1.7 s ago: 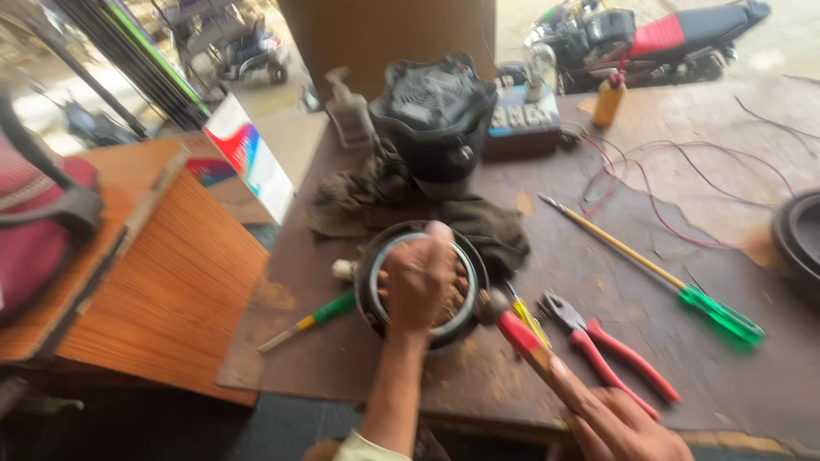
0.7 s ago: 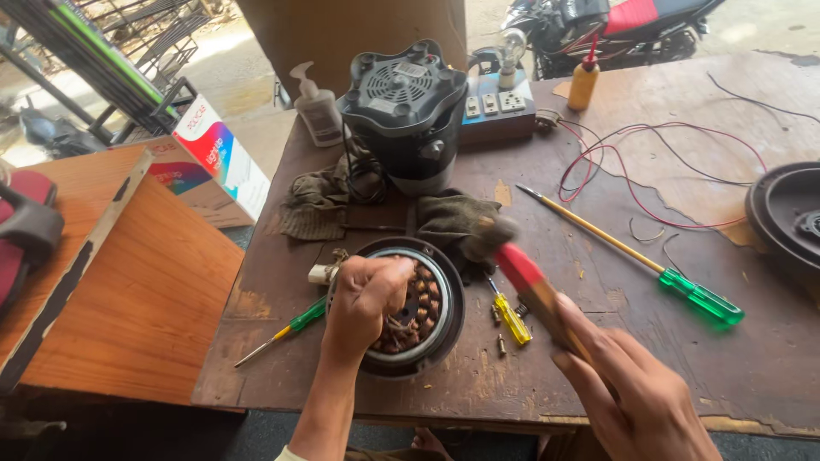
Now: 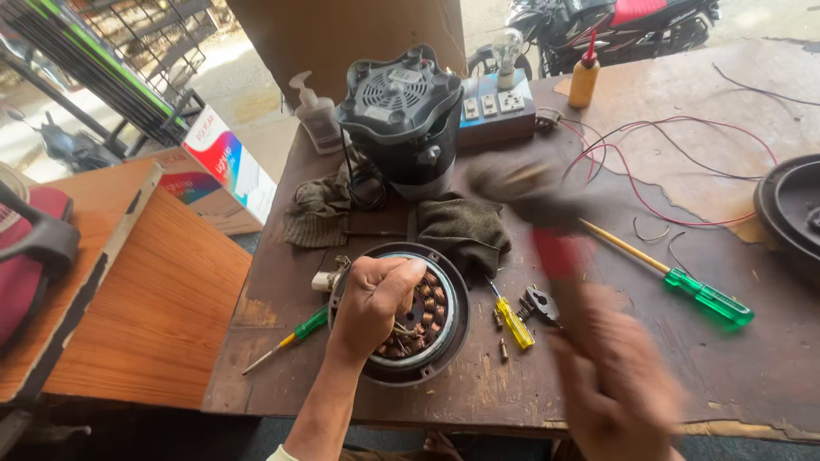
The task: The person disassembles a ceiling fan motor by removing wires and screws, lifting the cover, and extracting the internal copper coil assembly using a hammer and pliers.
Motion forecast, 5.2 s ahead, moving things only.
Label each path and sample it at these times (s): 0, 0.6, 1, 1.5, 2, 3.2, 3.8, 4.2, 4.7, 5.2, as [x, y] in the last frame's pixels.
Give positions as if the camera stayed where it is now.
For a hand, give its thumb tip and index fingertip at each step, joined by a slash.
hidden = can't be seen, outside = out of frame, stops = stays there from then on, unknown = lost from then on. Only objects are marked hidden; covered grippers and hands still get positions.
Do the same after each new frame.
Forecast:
hammer with red-banded wooden handle: [564, 269] [487, 273] [525, 259] [549, 309] [521, 360] [532, 384] [548, 389] [537, 361] [525, 348] [596, 351]
copper coil stator with shaft: [405, 312] [410, 320] [405, 316] [398, 290] [398, 291] [403, 288] [406, 297] [399, 301] [392, 296] [389, 297]
silver metal rotor ring: [401, 310] [405, 319] [399, 315] [396, 291] [393, 293] [402, 291] [402, 298] [394, 303] [387, 299] [384, 299]
round dark brown motor cover with bearing: [401, 315] [407, 323] [405, 318] [402, 298] [404, 294] [419, 288] [414, 296] [411, 297] [403, 294] [395, 293]
left hand: [416, 266]/[402, 298] [423, 273]/[408, 308] [416, 263]/[400, 303] [381, 223]/[377, 259] [390, 215]/[388, 259] [357, 232]/[390, 259] [398, 219]/[408, 264] [393, 216]/[403, 259] [382, 218]/[394, 263] [384, 217]/[387, 260]
right hand: [559, 344]/[580, 292] [520, 328]/[512, 272] [528, 325]/[550, 269] [567, 370]/[580, 306] [558, 414]/[554, 363] [569, 436]/[575, 390] [583, 436]/[589, 384] [588, 411]/[593, 358] [577, 408]/[584, 352] [572, 414]/[576, 361]

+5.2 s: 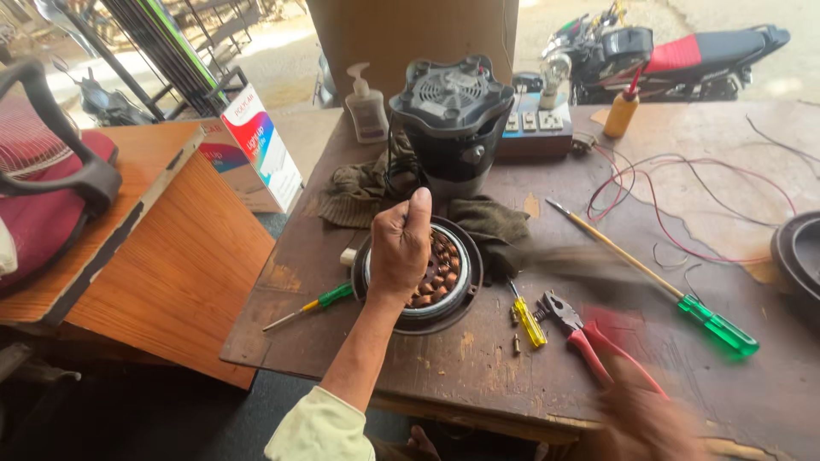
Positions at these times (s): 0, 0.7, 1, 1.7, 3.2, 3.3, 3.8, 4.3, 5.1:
hammer with red-banded wooden handle: [618, 339] [537, 354] [638, 309] [667, 296] [682, 332] stops
copper coil stator with shaft: [423, 269] [421, 262] [416, 246] [355, 297] [378, 365] [384, 366] [383, 349] [346, 325] [343, 312]
silver metal rotor ring: [418, 270] [419, 264] [422, 245] [362, 297] [352, 370] [359, 370] [369, 355] [326, 331] [324, 316]
left hand: [432, 193]/[425, 235] [432, 192]/[429, 239] [409, 161]/[414, 214] [313, 211]/[310, 264] [343, 321]/[363, 378] [350, 322]/[370, 378] [341, 293]/[364, 341] [281, 281]/[310, 321] [308, 312]/[299, 294]
right hand: [576, 408]/[588, 358] [569, 404]/[564, 369] [643, 386]/[666, 329] [678, 347]/[685, 299] [402, 333]/[406, 295] [409, 334]/[412, 296] [397, 317]/[401, 291] [341, 289]/[346, 265] [330, 275]/[328, 257]

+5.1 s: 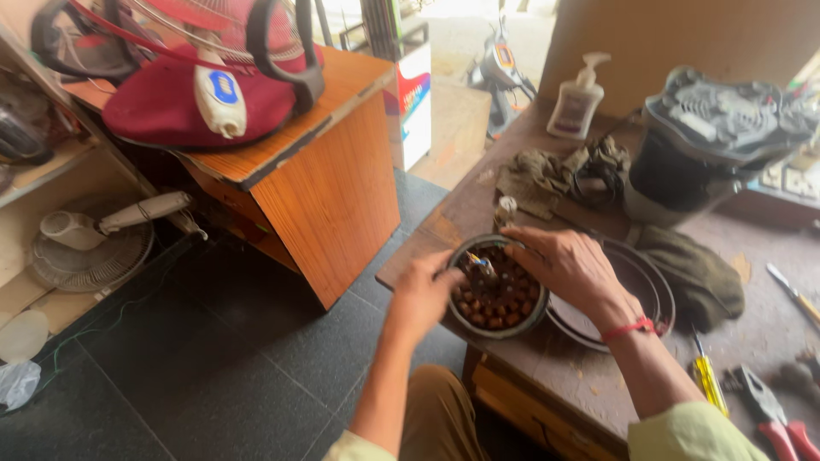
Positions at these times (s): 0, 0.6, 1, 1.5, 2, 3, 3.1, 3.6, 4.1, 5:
copper coil stator with shaft: [495, 289] [490, 293] [510, 297] [496, 294] [485, 290] [500, 299] [500, 314] [443, 361] [456, 349] [536, 380]
silver metal rotor ring: [495, 287] [493, 271] [712, 267] outside outside outside outside outside hidden hidden
left hand: [465, 275]/[456, 255] [461, 235]/[455, 249] [479, 272]/[467, 235] [498, 278]/[486, 261] [484, 271]/[472, 267] [466, 258]/[467, 259] [443, 268]/[450, 268] [357, 317]/[381, 308] [394, 310]/[430, 314] [462, 321]/[487, 322]
right hand: [508, 251]/[505, 231] [515, 235]/[515, 215] [804, 278]/[808, 253] outside outside outside outside [753, 399]/[752, 387] [712, 409]/[723, 387] [554, 407]/[568, 381]

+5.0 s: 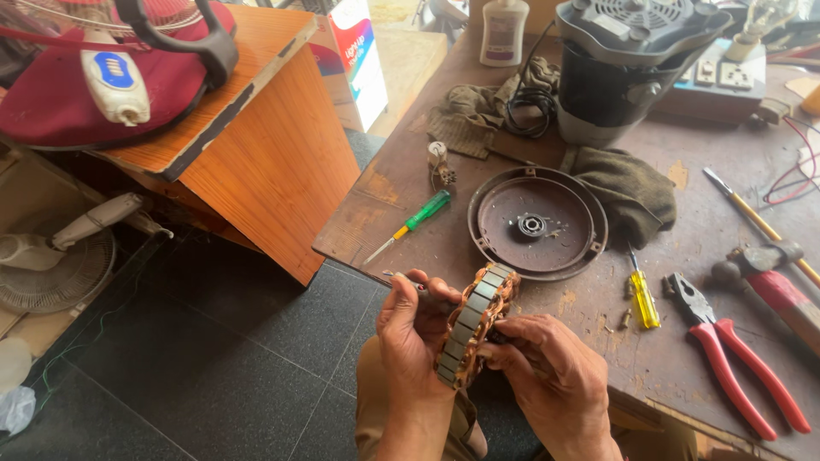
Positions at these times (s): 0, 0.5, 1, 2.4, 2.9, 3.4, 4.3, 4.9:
copper coil stator with shaft: [477, 327] [476, 326] [526, 220] hidden hidden hidden [553, 214] [554, 211]
left hand: [394, 281]/[421, 278] [396, 278]/[424, 276] [467, 159]/[479, 167] unknown
right hand: [494, 349]/[504, 322] [499, 348]/[505, 325] [561, 249]/[560, 217] [643, 292]/[649, 280] [644, 293]/[649, 283] [643, 296]/[647, 285] [646, 299]/[645, 289] [621, 287]/[632, 266]

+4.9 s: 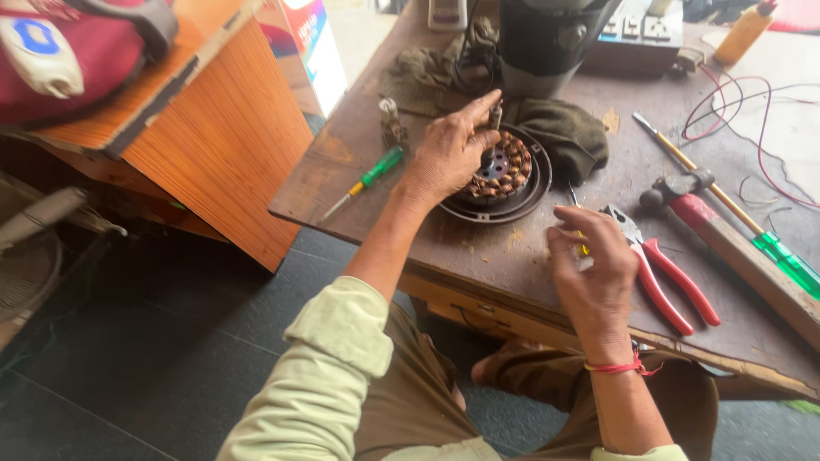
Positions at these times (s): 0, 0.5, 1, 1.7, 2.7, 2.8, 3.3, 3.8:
round dark brown motor cover with bearing: [493, 174] [493, 174] [493, 174] [493, 174] [493, 174] [493, 174] [484, 191] [492, 176]
left hand: [498, 135]/[497, 90] [490, 139]/[490, 124] [500, 129]/[496, 102] [506, 139]/[492, 122] [501, 134]/[496, 128] [503, 134]/[496, 128] [506, 95]/[501, 152] [484, 70]/[476, 126]
right hand: [553, 228]/[561, 208] [534, 171]/[531, 179] [532, 178]/[535, 186] [532, 195]/[535, 215] [536, 176]/[539, 191] [528, 202]/[531, 224] [541, 179]/[548, 184] [531, 199]/[536, 188]

